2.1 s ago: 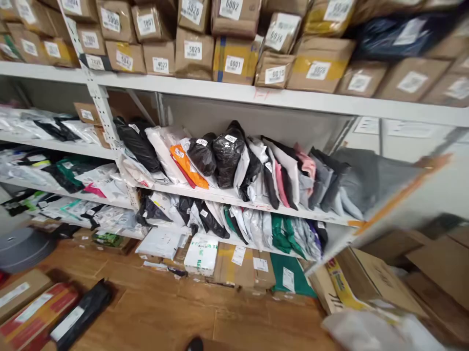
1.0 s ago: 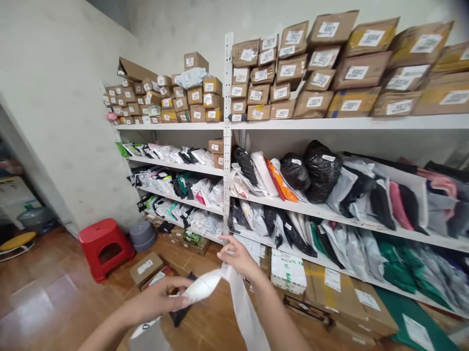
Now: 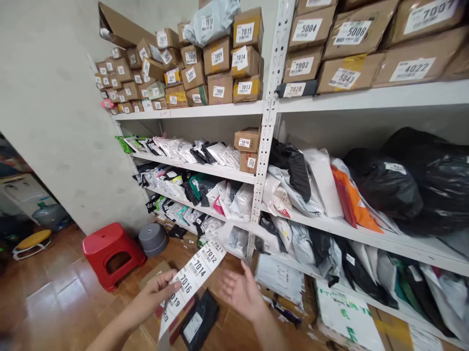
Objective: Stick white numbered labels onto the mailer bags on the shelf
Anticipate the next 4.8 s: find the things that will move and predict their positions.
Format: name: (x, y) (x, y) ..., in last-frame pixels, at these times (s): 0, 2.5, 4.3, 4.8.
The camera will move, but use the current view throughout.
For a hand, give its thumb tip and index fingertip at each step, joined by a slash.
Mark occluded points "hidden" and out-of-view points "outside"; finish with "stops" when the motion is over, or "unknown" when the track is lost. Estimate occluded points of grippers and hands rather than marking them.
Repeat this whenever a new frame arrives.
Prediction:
strip of white numbered labels: (191, 278) hidden (213, 165) (207, 171)

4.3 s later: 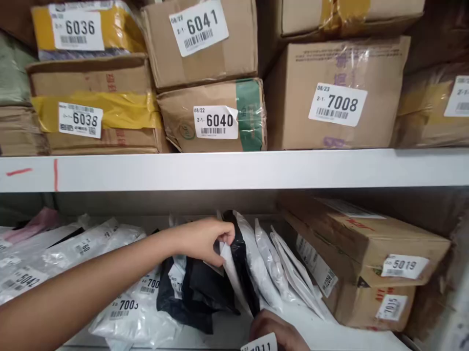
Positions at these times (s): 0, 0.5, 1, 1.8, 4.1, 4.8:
strip of white numbered labels: (260, 344) outside outside (218, 328) hidden (200, 316)
small black mailer bag: (211, 281) (211, 284) (206, 288) (219, 270) (212, 276) (193, 275)
thin white mailer bag: (231, 268) (231, 268) (242, 260) (242, 254) (243, 249) (215, 256)
left hand: (219, 262)/(229, 249) (197, 291)/(210, 271) (224, 258)/(209, 262) (226, 251)/(219, 257) (234, 249)/(233, 260) (209, 283)/(203, 285)
right hand: (255, 348)/outside outside outside (218, 328)/(223, 339) unknown

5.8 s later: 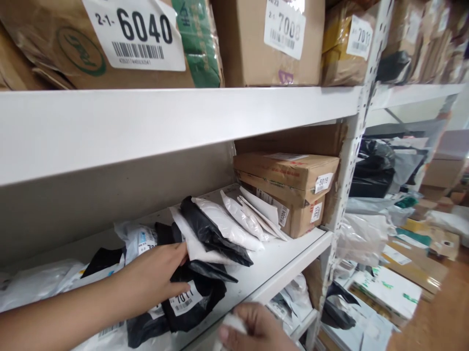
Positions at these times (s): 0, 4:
thin white mailer bag: (192, 242) (175, 234)
left hand: (185, 282)/(185, 268) (190, 262)/(195, 260)

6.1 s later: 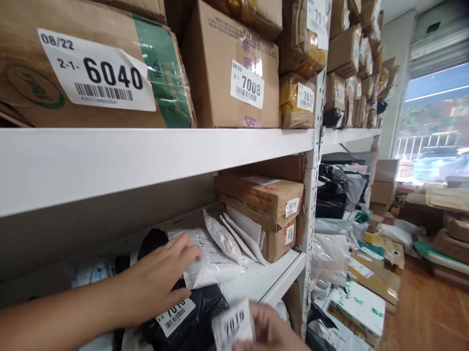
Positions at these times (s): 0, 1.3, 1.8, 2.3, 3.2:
strip of white numbered labels: (233, 329) hidden (250, 300) (240, 284) (267, 296)
black mailer bag: (183, 312) (174, 301) stops
white plastic mailer bag: (205, 258) (200, 259) (193, 269) stops
small white mailer bag: (222, 239) (222, 239) (226, 248) (219, 235) (229, 252)
flat white mailer bag: (238, 237) (238, 237) (238, 237) (238, 237) (245, 245)
left hand: (183, 286)/(196, 271) (195, 264)/(191, 270) (217, 252)/(218, 257) (234, 253)/(216, 253) (228, 245)/(254, 238)

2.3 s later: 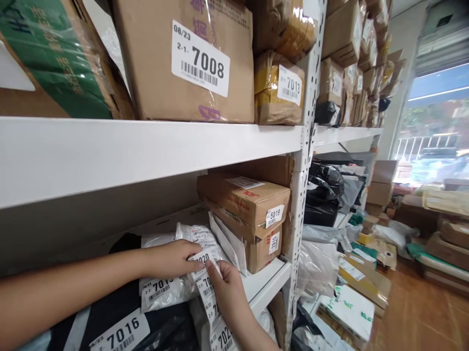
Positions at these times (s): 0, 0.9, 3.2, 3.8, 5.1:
strip of white numbered labels: (211, 302) (238, 320) (233, 299) (231, 325) (260, 321)
small white mailer bag: (196, 244) (204, 264) (195, 238) hidden hidden
flat white mailer bag: (224, 242) (227, 254) (209, 240) (202, 240) (214, 270)
left hand: (209, 265)/(190, 265) (204, 256)/(234, 248) (231, 264)/(220, 281) (220, 262)/(215, 271) (213, 260)/(218, 268)
right hand: (206, 257)/(216, 280) (247, 310)/(241, 309) (239, 286)/(228, 286) (227, 276)/(236, 291) (269, 333)/(244, 306)

